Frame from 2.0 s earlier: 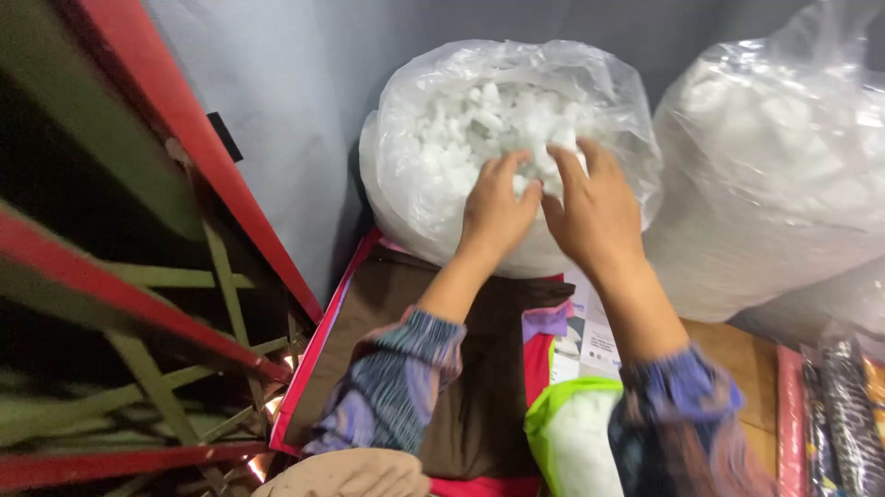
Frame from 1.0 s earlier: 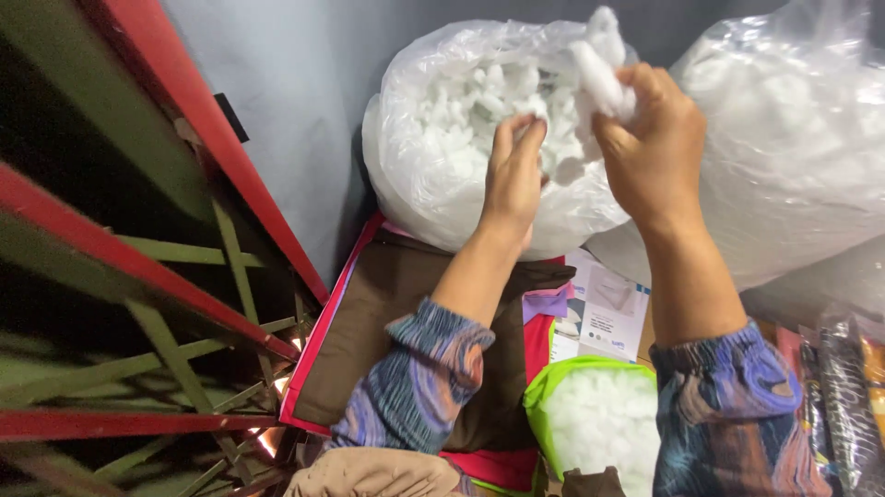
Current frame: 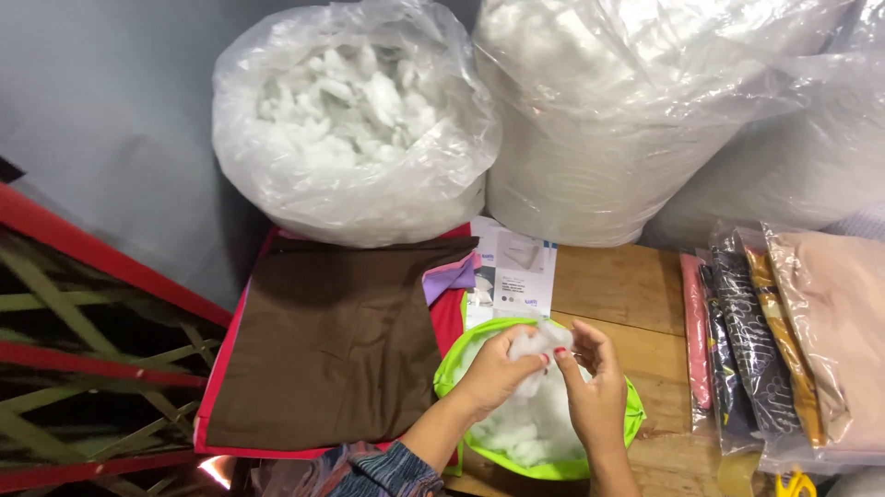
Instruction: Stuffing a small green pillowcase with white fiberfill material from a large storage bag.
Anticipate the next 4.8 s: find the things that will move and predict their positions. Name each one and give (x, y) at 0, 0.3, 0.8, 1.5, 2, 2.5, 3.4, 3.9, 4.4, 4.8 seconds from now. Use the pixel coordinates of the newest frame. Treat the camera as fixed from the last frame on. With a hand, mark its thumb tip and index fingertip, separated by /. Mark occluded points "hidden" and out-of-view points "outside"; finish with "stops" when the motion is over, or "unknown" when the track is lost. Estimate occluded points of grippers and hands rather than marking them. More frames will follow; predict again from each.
clump of white fiberfill: (541, 342) (548, 343) (488, 321) (513, 344) (514, 353) (505, 335) (512, 365) (521, 346) (554, 335) (545, 342)
left hand: (547, 356)/(542, 338) (544, 355)/(539, 346) (500, 335)/(508, 317) (513, 366)/(518, 326) (529, 374)/(525, 330) (516, 333)/(514, 324) (521, 327)/(524, 329) (526, 363)/(533, 337) (516, 348)/(525, 336) (545, 386)/(550, 346)
right hand: (562, 351)/(575, 325) (577, 341)/(574, 341) (590, 352)/(593, 335) (560, 357)/(551, 358) (541, 363)/(537, 361) (603, 353)/(600, 344) (535, 361)/(535, 356) (561, 350)/(554, 334) (566, 350)/(567, 342) (552, 357)/(548, 338)

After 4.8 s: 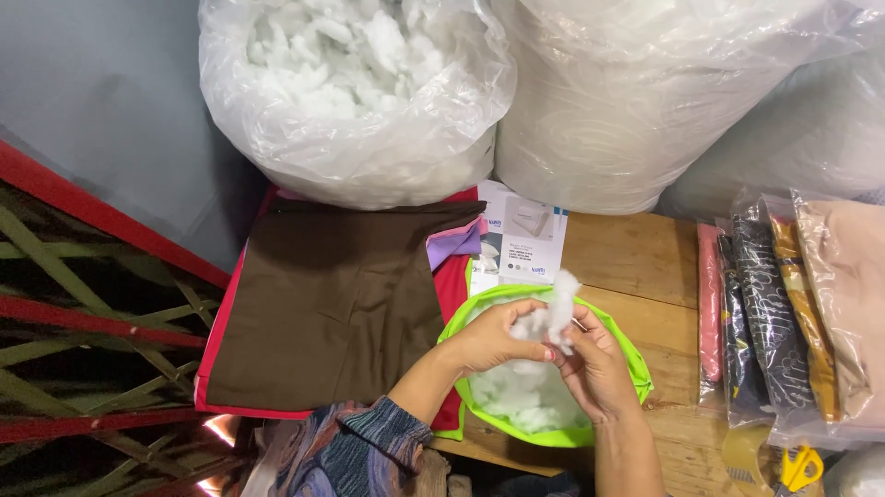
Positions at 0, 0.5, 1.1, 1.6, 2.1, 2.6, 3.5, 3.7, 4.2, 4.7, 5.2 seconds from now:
clump of white fiberfill: (556, 312) (548, 317) (502, 310) hidden hidden hidden hidden hidden hidden hidden hidden
clump of white fiberfill: hidden hidden hidden hidden hidden (512, 345) (538, 323) (540, 316) (540, 319) (538, 326) (543, 318)
left hand: (555, 356)/(560, 316) (539, 317)/(533, 315) (495, 310)/(502, 301) (452, 321)/(462, 321) (531, 334)/(529, 326) (513, 361)/(514, 344) (533, 349)/(554, 281) (531, 331)/(532, 262) (553, 353)/(556, 318) (541, 369)/(559, 322) (529, 328)/(539, 317)
right hand: (562, 327)/(558, 308) (564, 333)/(568, 309) (541, 326)/(523, 319) (479, 365)/(456, 343) (564, 333)/(565, 308) (547, 364)/(552, 327) (554, 348)/(553, 316) (565, 347)/(565, 310) (555, 350)/(555, 317) (551, 332)/(561, 306) (629, 331)/(640, 318)

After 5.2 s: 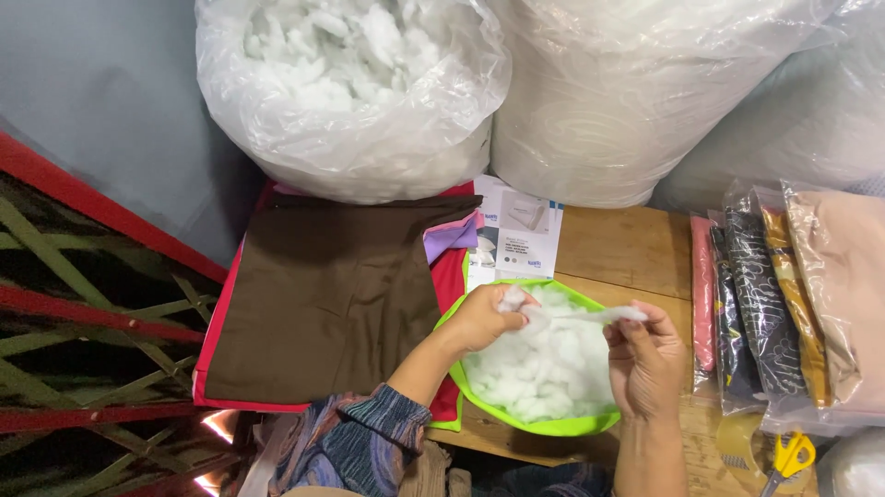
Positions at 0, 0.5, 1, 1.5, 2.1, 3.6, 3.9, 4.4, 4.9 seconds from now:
clump of white fiberfill: (539, 309) (536, 307) (493, 278) (500, 286) (542, 307) (598, 320) (593, 318) (591, 321) (535, 308)
left hand: (525, 319)/(535, 308) (529, 295)/(521, 302) (499, 284)/(505, 262) (504, 303)/(514, 266) (520, 303)/(515, 286) (478, 326)/(493, 327) (546, 311)/(544, 298) (520, 303)/(518, 292) (521, 314)/(526, 293)
right hand: (624, 320)/(634, 308) (596, 332)/(603, 294) (555, 328)/(558, 307) (521, 335)/(516, 328) (562, 316)/(565, 302) (582, 316)/(586, 308) (580, 316)/(586, 307) (586, 320)/(588, 314) (574, 343)/(579, 317)

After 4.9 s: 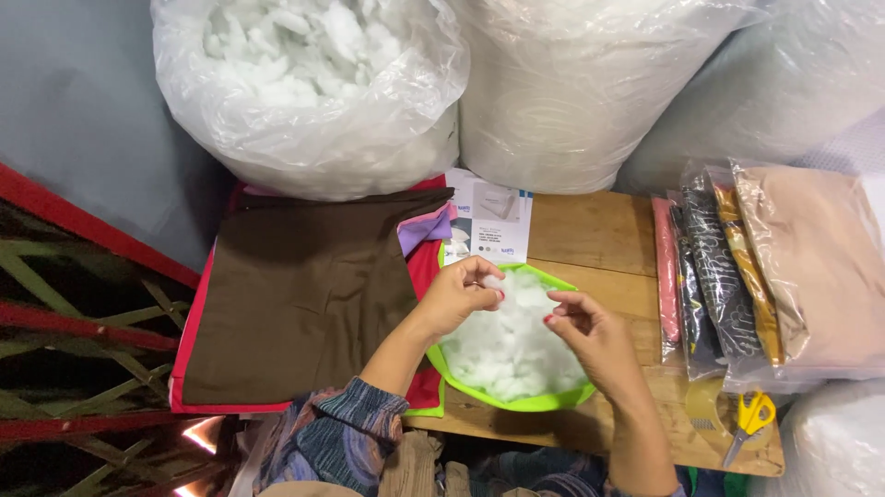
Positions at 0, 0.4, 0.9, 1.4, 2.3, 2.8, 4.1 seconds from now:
left hand: (497, 297)/(500, 276) (503, 308)/(505, 281) (459, 347)/(456, 338) (466, 340)/(458, 340) (497, 305)/(497, 288) (512, 370)/(504, 325) (517, 359)/(510, 315)
right hand: (547, 320)/(551, 296) (548, 342)/(548, 337) (544, 365)/(545, 355) (557, 326)/(556, 318) (553, 299)/(556, 281) (506, 332)/(512, 313) (528, 370)/(534, 331)

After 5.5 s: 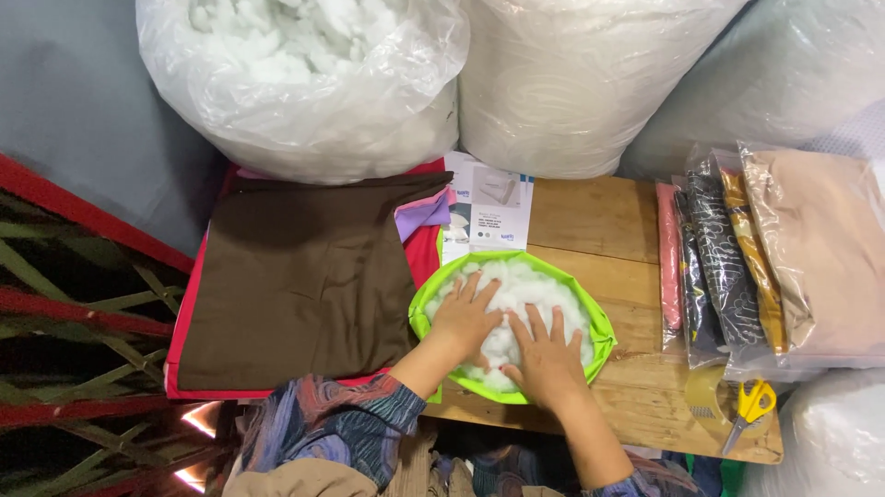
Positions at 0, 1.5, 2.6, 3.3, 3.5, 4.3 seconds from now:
left hand: (484, 366)/(500, 315) (479, 281)/(486, 268) (412, 279)/(418, 283) (485, 309)/(482, 278) (496, 305)/(501, 276) (534, 349)/(550, 323)
right hand: (505, 370)/(510, 316) (526, 322)/(525, 282) (458, 342)/(438, 323) (504, 311)/(506, 285) (508, 312)/(507, 284) (598, 308)/(601, 294)

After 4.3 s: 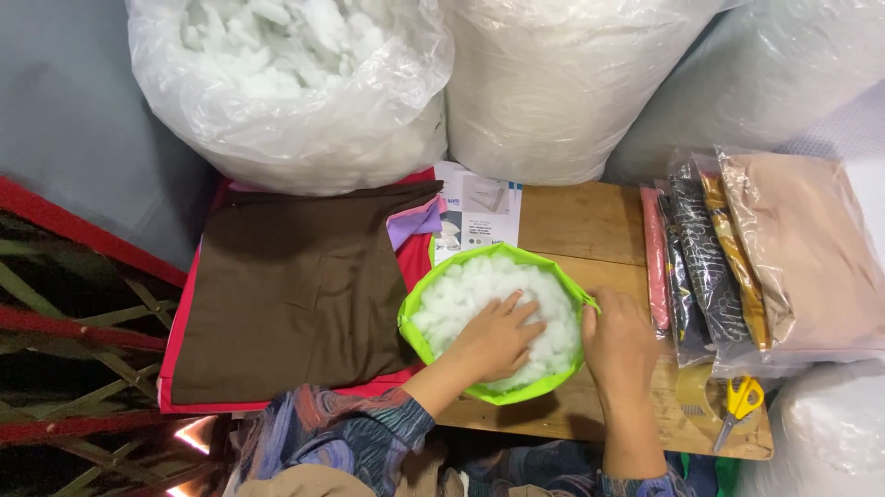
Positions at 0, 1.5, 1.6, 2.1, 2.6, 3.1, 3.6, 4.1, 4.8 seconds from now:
clump of white fiberfill: hidden hidden hidden (285, 20) outside (342, 94) (329, 96) (357, 90) (488, 255)
left hand: (527, 353)/(543, 327) (321, 92)/(317, 65) (292, 63)/(289, 42) (275, 52)/(286, 47) (277, 9)/outside (325, 117)/(336, 99) (302, 100)/(312, 95) (326, 126)/(326, 111) (480, 268)/(478, 255)
right hand: (589, 310)/(591, 297) (339, 90)/(317, 53) (318, 52)/(302, 28) (313, 45)/(312, 49) outside (358, 104)/(345, 89) (348, 95)/(344, 90) (397, 88)/(400, 69) (459, 309)/(459, 309)

